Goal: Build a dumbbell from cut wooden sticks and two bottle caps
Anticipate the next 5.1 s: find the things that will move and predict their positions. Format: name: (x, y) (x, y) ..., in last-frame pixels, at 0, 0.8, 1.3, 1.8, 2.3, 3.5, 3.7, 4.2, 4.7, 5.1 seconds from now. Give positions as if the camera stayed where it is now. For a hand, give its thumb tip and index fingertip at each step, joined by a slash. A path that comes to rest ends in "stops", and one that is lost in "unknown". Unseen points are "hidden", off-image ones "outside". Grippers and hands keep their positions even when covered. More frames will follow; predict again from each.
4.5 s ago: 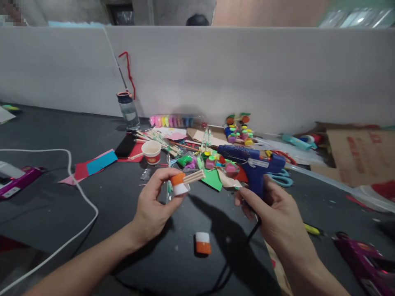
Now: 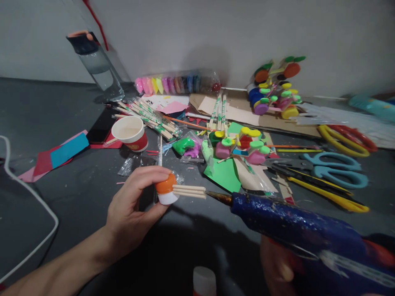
orange and white bottle cap with wooden sticks attached: (175, 189) (173, 187) (165, 179) hidden hidden (190, 224) (191, 227) (192, 225) (192, 228) (193, 229)
orange and white bottle cap: (204, 282) (204, 282) (204, 282) hidden hidden (228, 259) (234, 232) (232, 234) (230, 237) (231, 237)
left hand: (165, 193)/(169, 177) (164, 191)/(168, 175) (161, 189)/(156, 170) unknown

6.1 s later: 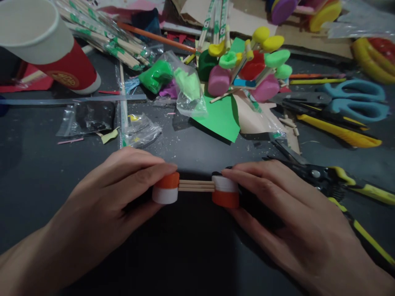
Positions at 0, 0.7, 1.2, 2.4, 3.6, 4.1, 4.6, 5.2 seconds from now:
orange and white bottle cap with wooden sticks attached: (177, 187) (177, 186) (177, 185) (177, 185) hidden (201, 187) (186, 187) (171, 187)
right hand: (236, 201)/(222, 179) (233, 202)/(219, 176) (232, 202)/(217, 176) (227, 201)/(215, 177) (227, 203)/(214, 181) (225, 201)/(214, 182) (225, 200)/(214, 183) (232, 202)/(222, 180)

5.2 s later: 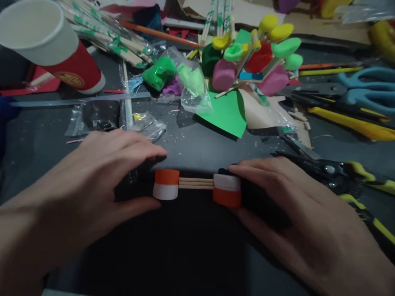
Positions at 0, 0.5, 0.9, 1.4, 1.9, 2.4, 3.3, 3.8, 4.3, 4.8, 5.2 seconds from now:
left hand: (156, 185)/(164, 155) (169, 185)/(175, 177) (167, 183)/(175, 176) (168, 185)/(176, 175) (168, 185)/(177, 174) (169, 186)/(177, 175) (171, 186)/(178, 173) (171, 185)/(179, 174) (172, 187)/(179, 174) (170, 184)/(178, 173) (172, 187)/(178, 175)

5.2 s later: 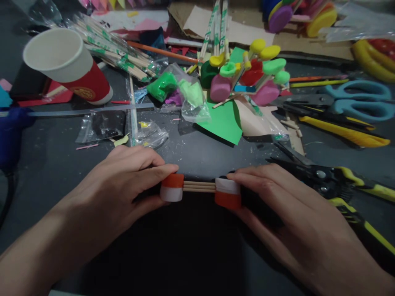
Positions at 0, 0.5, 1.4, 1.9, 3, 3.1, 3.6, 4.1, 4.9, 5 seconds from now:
left hand: (173, 191)/(179, 179) (169, 190)/(179, 173) (171, 188)/(183, 164) (175, 187)/(183, 171) (180, 207)/(177, 177) (181, 200)/(176, 174) (169, 181)/(169, 150) (102, 122)/(83, 87) (181, 206)/(170, 180) (181, 203)/(171, 177)
right hand: (239, 201)/(228, 186) (238, 201)/(228, 182) (237, 196)/(232, 176) (234, 193)/(229, 181) (230, 213)/(232, 185) (229, 210)/(231, 185) (252, 195)/(256, 166) (276, 169)/(278, 147) (226, 204)/(229, 180) (227, 204)/(229, 180)

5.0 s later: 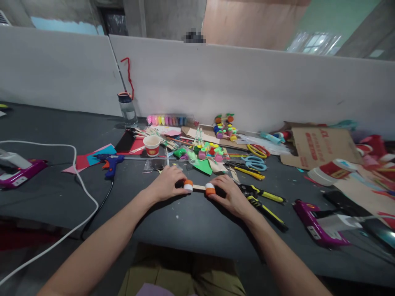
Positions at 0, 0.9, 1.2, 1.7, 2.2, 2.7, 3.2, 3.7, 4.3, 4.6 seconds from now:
orange and white bottle cap with wooden sticks attached: (192, 187) (194, 186) (194, 186) (194, 185) (196, 184) (196, 184) (194, 183) (193, 180) (193, 180) (193, 176)
orange and white bottle cap: (210, 189) (212, 188) (212, 187) (212, 187) (213, 186) (213, 186) (212, 186) (204, 195) (193, 197) (191, 193)
left hand: (191, 191)/(186, 184) (193, 191)/(191, 183) (192, 192)/(191, 183) (192, 191)/(192, 184) (183, 168)/(181, 176) (187, 176)/(186, 176) (192, 187)/(193, 180) (190, 179)/(187, 183) (197, 200)/(192, 193) (189, 180)/(188, 180)
right hand: (208, 192)/(208, 185) (211, 191)/(211, 185) (211, 191)/(210, 185) (211, 191)/(210, 184) (230, 175)/(228, 177) (215, 186)/(215, 179) (211, 192)/(211, 183) (203, 201)/(210, 198) (206, 198)/(202, 199) (221, 187)/(217, 188)

